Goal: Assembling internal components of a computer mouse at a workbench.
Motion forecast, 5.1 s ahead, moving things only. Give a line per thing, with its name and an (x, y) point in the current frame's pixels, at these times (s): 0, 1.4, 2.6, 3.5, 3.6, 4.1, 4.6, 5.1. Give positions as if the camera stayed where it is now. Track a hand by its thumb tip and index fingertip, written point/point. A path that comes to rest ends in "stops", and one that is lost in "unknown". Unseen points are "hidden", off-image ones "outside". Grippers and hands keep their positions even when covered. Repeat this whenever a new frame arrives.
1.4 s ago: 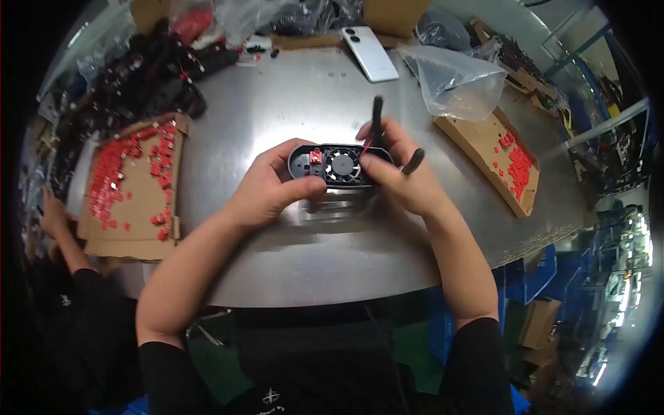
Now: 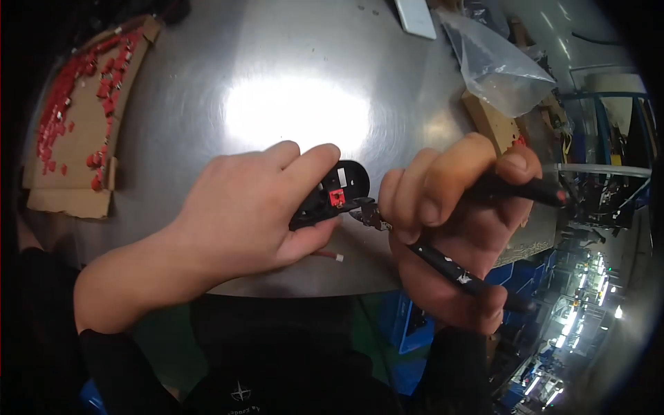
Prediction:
black mouse shell with fan: (320, 197) (334, 205) (352, 197) (345, 215) (344, 216) (347, 213) (349, 213) (337, 216)
black-handled cutting pliers: (446, 220) (390, 236) (388, 237) (421, 210) (410, 214) (410, 233) (404, 239) (391, 271)
left hand: (326, 225)/(328, 160) (322, 232)/(325, 170) (332, 238)/(347, 179) (325, 247)/(337, 182) (324, 247)/(337, 182) (325, 249)/(338, 184) (328, 248)/(334, 185) (341, 255)/(336, 213)
right hand: (502, 341)/(537, 138) (423, 353)/(477, 154) (418, 360)/(443, 163) (535, 279)/(469, 104) (502, 312)/(461, 121) (469, 334)/(463, 153) (478, 324)/(460, 143) (427, 385)/(339, 224)

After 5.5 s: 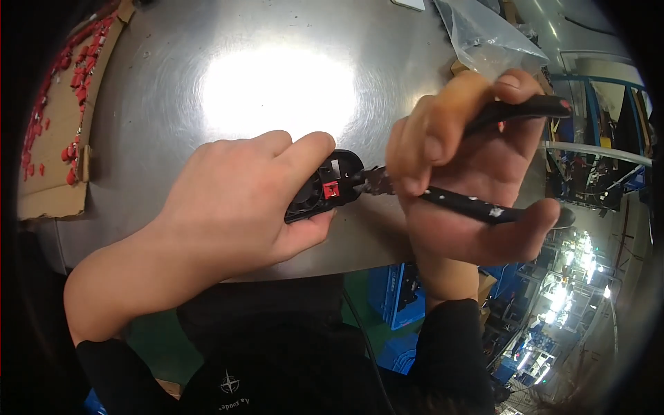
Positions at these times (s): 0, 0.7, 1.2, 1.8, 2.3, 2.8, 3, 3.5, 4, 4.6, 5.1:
black mouse shell with fan: (316, 190) (323, 192) (330, 186) (330, 188) (333, 190) (332, 186) (336, 189) (335, 191) (337, 188) (309, 203) (320, 196)
black-handled cutting pliers: (456, 171) (429, 206) (420, 231) (409, 207) (414, 212) (395, 252) (415, 207) (418, 217) (401, 277) (443, 205) (427, 223)
left hand: (316, 213)/(316, 159) (306, 224)/(313, 167) (315, 227)/(318, 153) (319, 225)/(316, 157) (319, 229)/(319, 156) (319, 220)/(317, 155) (322, 219)/(317, 160) (319, 226)/(320, 151) (320, 230)/(317, 148) (290, 226)/(297, 189) (301, 228)/(314, 168)
right hand: (584, 255)/(507, 63) (525, 299)/(466, 93) (485, 338)/(472, 171) (500, 325)/(468, 107) (506, 323)/(469, 115) (472, 322)/(453, 148) (515, 311)/(485, 118) (513, 301)/(468, 134) (428, 359)/(454, 254) (555, 292)/(558, 161) (511, 314)/(516, 141)

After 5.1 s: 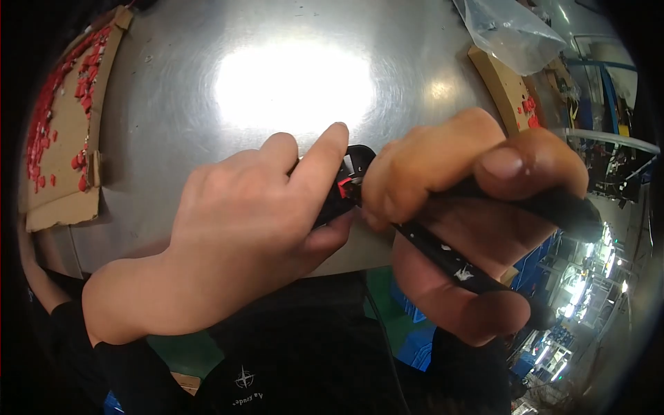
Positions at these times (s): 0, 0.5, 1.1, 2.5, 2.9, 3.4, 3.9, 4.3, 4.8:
black mouse shell with fan: (340, 191) (347, 184) (347, 181) (338, 199) (346, 201) (328, 188) (345, 178) (354, 180) (357, 177)
black-handled cutting pliers: (456, 223) (434, 223) (424, 231) (488, 179) (481, 227) (473, 171) (468, 176) (446, 177) (437, 180)
left hand: (321, 225)/(334, 162) (325, 220)/(335, 134) (326, 222)/(333, 135) (320, 212)/(325, 172) (318, 215)/(319, 174) (339, 209)/(340, 159) (340, 202)/(332, 141) (342, 207)/(330, 149) (333, 210)/(338, 139)
right hand: (539, 323)/(551, 133) (498, 368)/(519, 144) (502, 369)/(491, 128) (578, 205)/(436, 225) (531, 237)/(431, 276) (582, 284)/(392, 172) (600, 222)/(465, 96) (594, 230)/(421, 102) (596, 284)/(439, 106)

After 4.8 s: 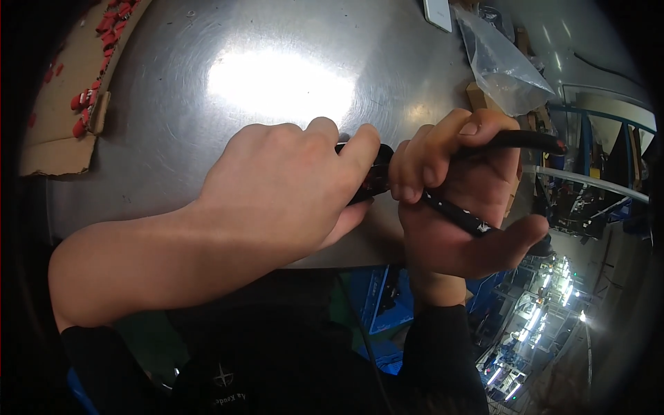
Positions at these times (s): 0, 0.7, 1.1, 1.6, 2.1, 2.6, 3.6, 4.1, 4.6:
black mouse shell with fan: (367, 178) (364, 177) (368, 171) (357, 176) (352, 179) (349, 167) hidden hidden hidden
black-handled cutting pliers: (462, 185) (462, 204) (452, 253) (465, 200) (465, 200) (465, 148) (411, 90) (404, 66) (397, 85)
left hand: (340, 206)/(356, 142) (338, 208)/(350, 138) (346, 196)/(334, 150) (336, 207)/(356, 135) (339, 206)/(352, 141) (343, 196)/(348, 137) unknown
right hand: (569, 262)/(470, 133) (548, 291)/(458, 168) (475, 345)/(445, 220) (554, 285)/(488, 158) (569, 255)/(488, 147) (542, 159)/(470, 108) (452, 58)/(405, 45) (365, 77)/(416, 24) (347, 107)/(396, 44)

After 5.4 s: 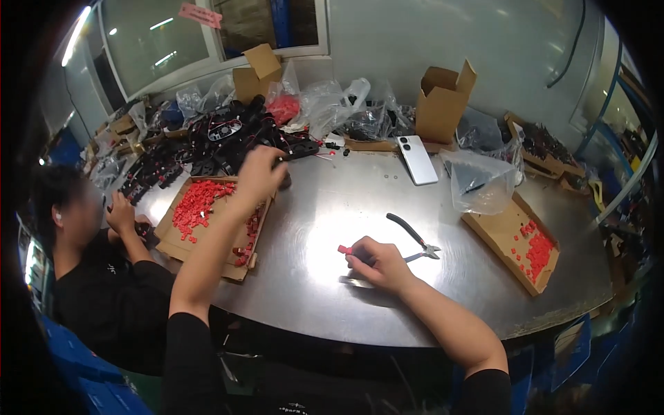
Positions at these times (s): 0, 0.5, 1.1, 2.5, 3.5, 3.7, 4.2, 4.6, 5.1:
black mouse shell with fan: (276, 166) (273, 166) (333, 235) (345, 255) (344, 239) (362, 261) (360, 258) (354, 252) (351, 263)
small red switch: (344, 250) (350, 254) (358, 259) (348, 273) (342, 255) (342, 252) (343, 247) (343, 243) (340, 248)
left hand: (284, 173)/(281, 161) (267, 150)/(276, 144) (339, 243)/(334, 223) (347, 253)/(346, 242) (346, 264)/(348, 224) (340, 263)/(361, 246) (340, 259)/(358, 241) (333, 251)/(338, 226) (337, 259)/(334, 242)
right hand: (350, 259)/(353, 253) (359, 253)/(367, 245) (354, 270)/(368, 253) (355, 279)/(351, 268) (357, 271)/(353, 256) (374, 250)/(380, 215) (354, 270)/(357, 239) (355, 276)/(358, 240) (349, 288)/(355, 243)

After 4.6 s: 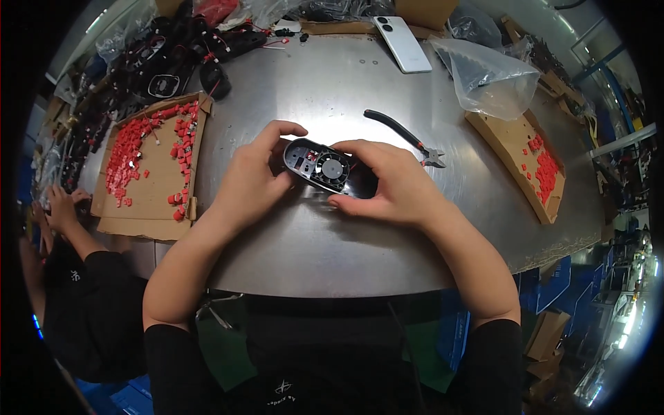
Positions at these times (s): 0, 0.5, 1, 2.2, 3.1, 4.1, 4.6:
black mouse shell with fan: (330, 169) (330, 193) (327, 194) (328, 183) (326, 199) (341, 220) (341, 222)
small red switch: (312, 158) (309, 171) (306, 175) (313, 166) (312, 183) (330, 210) (328, 211)
left hand: (299, 171)/(301, 134) (307, 189)/(298, 162) (304, 194)/(297, 164) (286, 143)/(306, 152) (301, 177)/(308, 166) (316, 211)/(314, 197) (323, 248)/(325, 197)
right hand: (335, 206)/(333, 150) (332, 231)/(333, 160) (330, 238)/(330, 164) (332, 216)/(338, 164) (333, 227)/(335, 179) (354, 253)/(348, 194) (357, 253)/(350, 198)

